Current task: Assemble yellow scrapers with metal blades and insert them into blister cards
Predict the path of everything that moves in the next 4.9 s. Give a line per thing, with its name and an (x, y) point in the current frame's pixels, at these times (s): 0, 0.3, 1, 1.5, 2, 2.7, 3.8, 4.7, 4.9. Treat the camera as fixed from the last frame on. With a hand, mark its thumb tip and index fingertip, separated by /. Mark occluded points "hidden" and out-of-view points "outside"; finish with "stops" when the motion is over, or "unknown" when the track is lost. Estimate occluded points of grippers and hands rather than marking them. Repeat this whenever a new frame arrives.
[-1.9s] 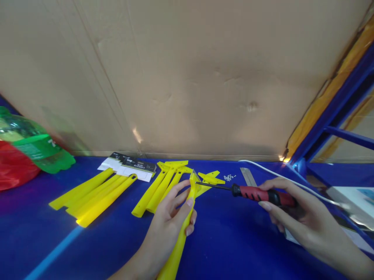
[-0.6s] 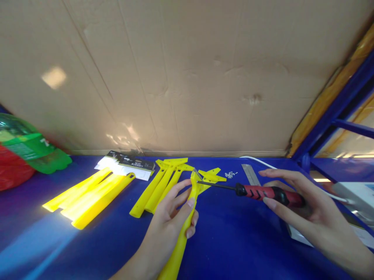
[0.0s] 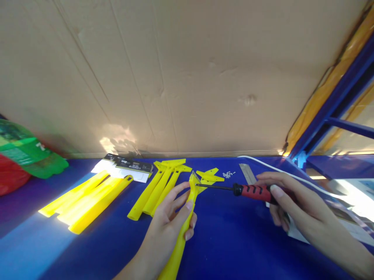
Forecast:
right hand: (265, 186)/(255, 180) (265, 193)/(262, 175) (274, 185)/(265, 179) (274, 178)/(260, 175) (268, 183)/(254, 173) (276, 181)/(263, 178) (269, 190)/(257, 180) (264, 197)/(256, 181) (268, 188)/(259, 186)

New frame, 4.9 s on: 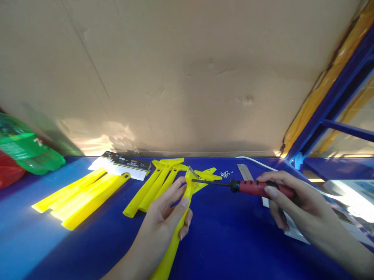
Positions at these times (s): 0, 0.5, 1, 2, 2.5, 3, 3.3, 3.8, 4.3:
red and black screwdriver: (248, 187) (248, 190) (246, 191) (247, 192) (250, 197) (253, 201) (256, 204) (253, 205) (268, 199)
left hand: (194, 195)/(186, 177) (194, 195)/(184, 177) (195, 197)/(187, 176) (197, 197)/(188, 177) (197, 198)/(190, 179) (199, 201)/(191, 179) (201, 201)/(191, 179) (196, 196)/(183, 171) (204, 200)/(193, 185)
right hand: (265, 184)/(257, 183) (265, 183)/(254, 186) (267, 186)/(256, 186) (260, 197)/(256, 190) (259, 206)/(252, 192) (252, 193)/(243, 199) (255, 213)/(242, 194) (252, 195)/(241, 205) (259, 190)/(248, 187)

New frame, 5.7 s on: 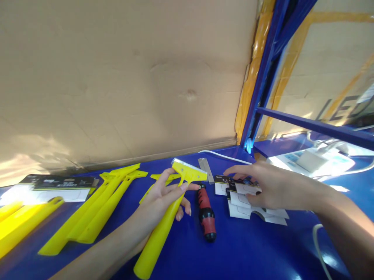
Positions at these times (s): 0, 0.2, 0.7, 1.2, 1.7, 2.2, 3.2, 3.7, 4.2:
yellow scraper with metal blade: (169, 215) (166, 217) (144, 226) (131, 200) (138, 216) (140, 208) (142, 183) (156, 174) (161, 171)
black and white packaging card: (237, 186) (241, 186) (248, 174) (189, 196) (183, 196) (181, 195) (163, 223) (183, 192) (187, 190)
left hand: (192, 184)/(181, 171) (187, 183)/(177, 170) (167, 188)/(166, 174) (126, 170)/(132, 162) (143, 184)/(136, 186) (132, 176)/(139, 168) (128, 167)/(124, 161) (139, 164)/(138, 155) (137, 168)/(140, 165)
right hand: (250, 195)/(223, 179) (246, 180)/(227, 173) (223, 133)/(225, 134) (186, 174)/(190, 161) (183, 189)/(196, 167) (189, 189)/(194, 193) (164, 208)/(178, 210) (185, 171)/(194, 176) (187, 171)/(199, 174)

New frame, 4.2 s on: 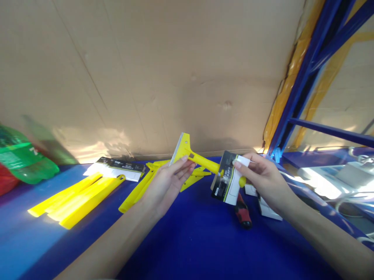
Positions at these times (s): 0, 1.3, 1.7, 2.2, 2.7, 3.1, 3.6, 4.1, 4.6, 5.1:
yellow scraper with metal blade: (205, 163) (238, 198) (240, 205) (242, 205) (240, 200) (247, 203) (215, 212) (184, 201) (116, 174) (116, 193)
black and white packaging card: (230, 178) (220, 184) (215, 186) (216, 186) (210, 176) (217, 177) (220, 171) (207, 159) (151, 154) (130, 171)
left hand: (187, 158)/(191, 156) (215, 177)/(218, 181) (218, 182)/(219, 189) (217, 174)/(220, 184) (213, 176)/(212, 175) (209, 172)/(199, 157) (197, 161)/(194, 157) (192, 202)/(195, 200) (116, 178)/(125, 174) (110, 193)/(120, 183)
right hand: (234, 162)/(238, 168) (228, 168)/(228, 176) (225, 169)/(228, 172) (223, 169)/(236, 171) (219, 184)/(219, 157) (221, 179)/(215, 160) (214, 176)/(212, 173) (196, 157)/(198, 163) (143, 153)/(147, 160) (137, 172)/(137, 166)

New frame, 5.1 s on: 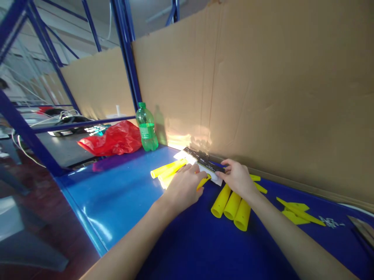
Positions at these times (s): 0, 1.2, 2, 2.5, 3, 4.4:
yellow scraper with metal blade: (199, 184) (191, 182) stops
yellow scraper handle: (234, 201) (237, 193) (298, 242) (284, 242) (285, 245) (291, 253)
left hand: (201, 183)/(206, 177) (250, 186)/(239, 183) (331, 220)/(318, 228) (318, 220)/(304, 216) (328, 228)/(302, 211) (342, 237)/(319, 233)
right hand: (218, 171)/(218, 165) (362, 238)/(340, 233) outside/(359, 250) outside outside outside

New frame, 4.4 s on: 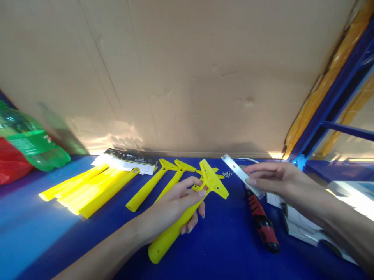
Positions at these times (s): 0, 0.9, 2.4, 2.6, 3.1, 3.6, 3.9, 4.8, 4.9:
yellow scraper handle: (185, 217) (187, 220) (196, 213) (197, 212) (197, 212) (199, 213) (202, 209) (207, 204) (209, 203)
metal scraper blade: (242, 175) (231, 186) (229, 205) (228, 203) (228, 204) (232, 208) (232, 209) (239, 205) (241, 206)
left hand: (210, 188)/(206, 190) (214, 195)/(210, 194) (216, 221)/(216, 198) (212, 222)/(213, 189) (209, 221)/(215, 192) (208, 222)/(218, 198) (202, 219)/(232, 216) (209, 215)/(235, 210) (211, 214)/(236, 211)
right hand: (244, 178)/(240, 172) (227, 194)/(232, 190) (220, 199)/(222, 186) (219, 203)/(224, 194) (218, 203)/(224, 199) (220, 204)/(230, 202) (220, 207)/(233, 203) (227, 203)/(232, 201) (229, 204)/(235, 202)

